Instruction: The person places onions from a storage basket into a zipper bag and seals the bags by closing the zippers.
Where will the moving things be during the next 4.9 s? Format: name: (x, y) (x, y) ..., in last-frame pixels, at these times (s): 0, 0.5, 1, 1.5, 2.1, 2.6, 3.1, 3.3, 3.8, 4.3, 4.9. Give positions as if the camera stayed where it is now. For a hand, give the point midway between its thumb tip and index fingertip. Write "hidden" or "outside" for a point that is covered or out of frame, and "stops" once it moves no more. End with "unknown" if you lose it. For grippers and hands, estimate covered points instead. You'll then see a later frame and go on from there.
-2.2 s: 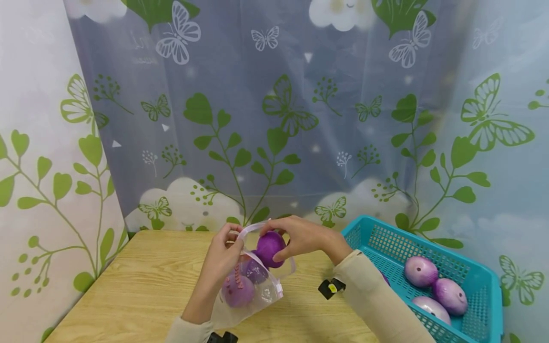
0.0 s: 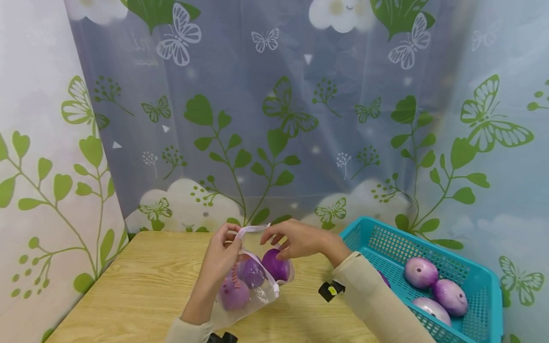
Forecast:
dark purple onion: (384, 280) (384, 280) (384, 280) (384, 280) (384, 280) (384, 280) (384, 280) (384, 280) (376, 277) (376, 272) (371, 251)
right hand: (270, 247) (282, 240) (314, 241) (352, 244) (369, 245) (380, 252) (370, 267) (365, 269) (364, 269) (365, 265) (361, 247)

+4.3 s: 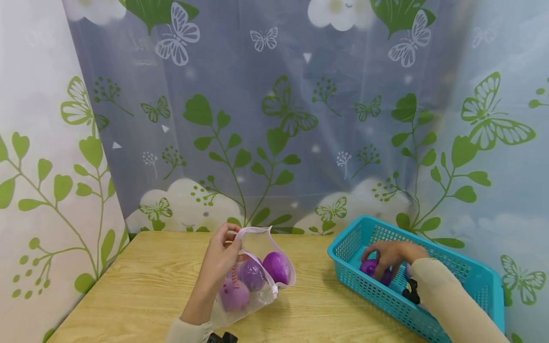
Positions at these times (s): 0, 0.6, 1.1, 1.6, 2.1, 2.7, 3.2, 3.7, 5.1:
dark purple onion: (276, 267) (276, 267) (276, 267) (276, 267) (276, 267) (276, 267) (276, 267) (276, 267) (262, 281)
dark purple onion: (375, 272) (371, 253) (353, 240) (317, 243) (289, 244) (277, 249) (271, 250) (265, 249) (247, 253)
right hand: (365, 264) (361, 246) (344, 233) (312, 238) (286, 239) (275, 242) (271, 242) (266, 240) (263, 250)

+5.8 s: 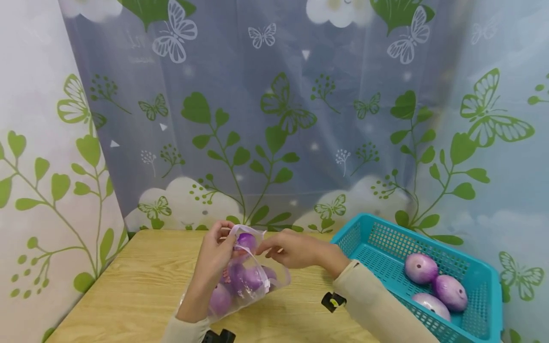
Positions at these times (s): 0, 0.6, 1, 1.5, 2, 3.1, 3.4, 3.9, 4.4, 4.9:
dark purple onion: (262, 279) (262, 279) (262, 280) (263, 284) (261, 292) stops
dark purple onion: (245, 245) (245, 245) (246, 245) (248, 247) (252, 252) stops
pale purple onion: (420, 268) (420, 268) (420, 268) (420, 268) (420, 268) (419, 270) (418, 270) (409, 271) (395, 255) (379, 245)
left hand: (240, 228) (240, 228) (242, 228) (245, 232) (248, 238) stops
right hand: (266, 251) (305, 238) (339, 237) (369, 242) (382, 243) (408, 253) (404, 254) (393, 257) (383, 244) (368, 235)

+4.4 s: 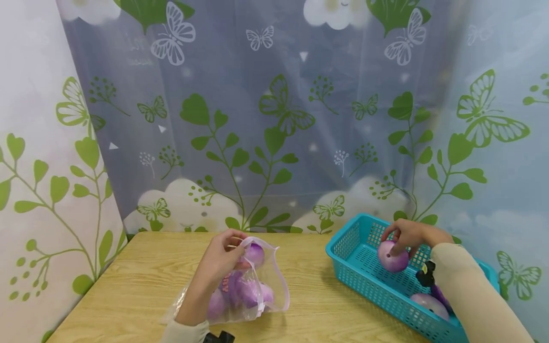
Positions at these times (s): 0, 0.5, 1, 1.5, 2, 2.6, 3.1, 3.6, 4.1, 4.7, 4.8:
pale purple onion: (393, 255) (377, 245) (353, 240) (327, 242) (300, 251) (275, 258) (264, 263) (259, 264) (255, 263) (241, 270) (240, 270)
left hand: (250, 240) (250, 240) (250, 239) (251, 240) (252, 239) (253, 237) (245, 235) (243, 234) stops
right hand: (382, 244) (366, 236) (342, 231) (321, 234) (295, 242) (272, 250) (261, 254) (260, 254) (264, 251) (257, 259) (258, 257)

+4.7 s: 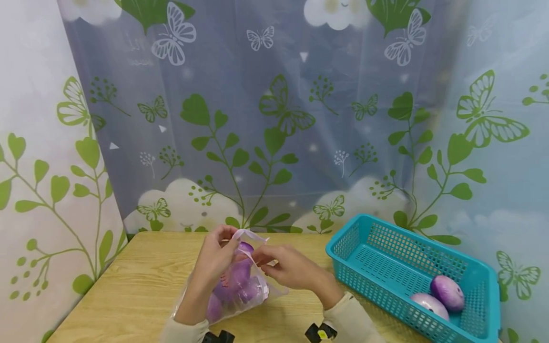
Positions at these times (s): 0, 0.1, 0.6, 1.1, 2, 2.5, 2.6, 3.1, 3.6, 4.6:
pale purple onion: (447, 293) (447, 293) (447, 293) (447, 293) (447, 293) (447, 293) (447, 293) (447, 295) (445, 294) (436, 286)
right hand: (257, 259) (259, 257) (288, 252) (335, 247) (412, 260) (431, 268) (432, 269) (427, 275) (429, 275) (417, 270)

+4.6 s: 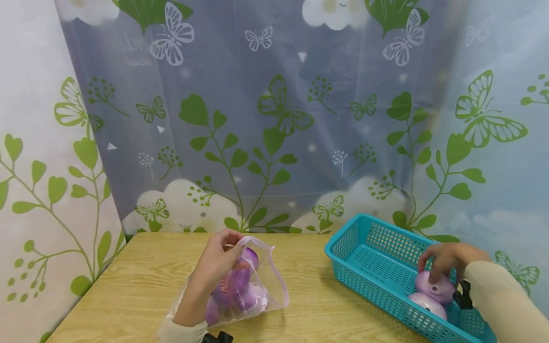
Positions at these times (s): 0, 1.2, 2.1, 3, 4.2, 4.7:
pale purple onion: (435, 287) (381, 248) (330, 247) (292, 258) (271, 274) (269, 274)
right hand: (417, 270) (369, 236) (326, 237) (290, 247) (269, 263) (267, 262)

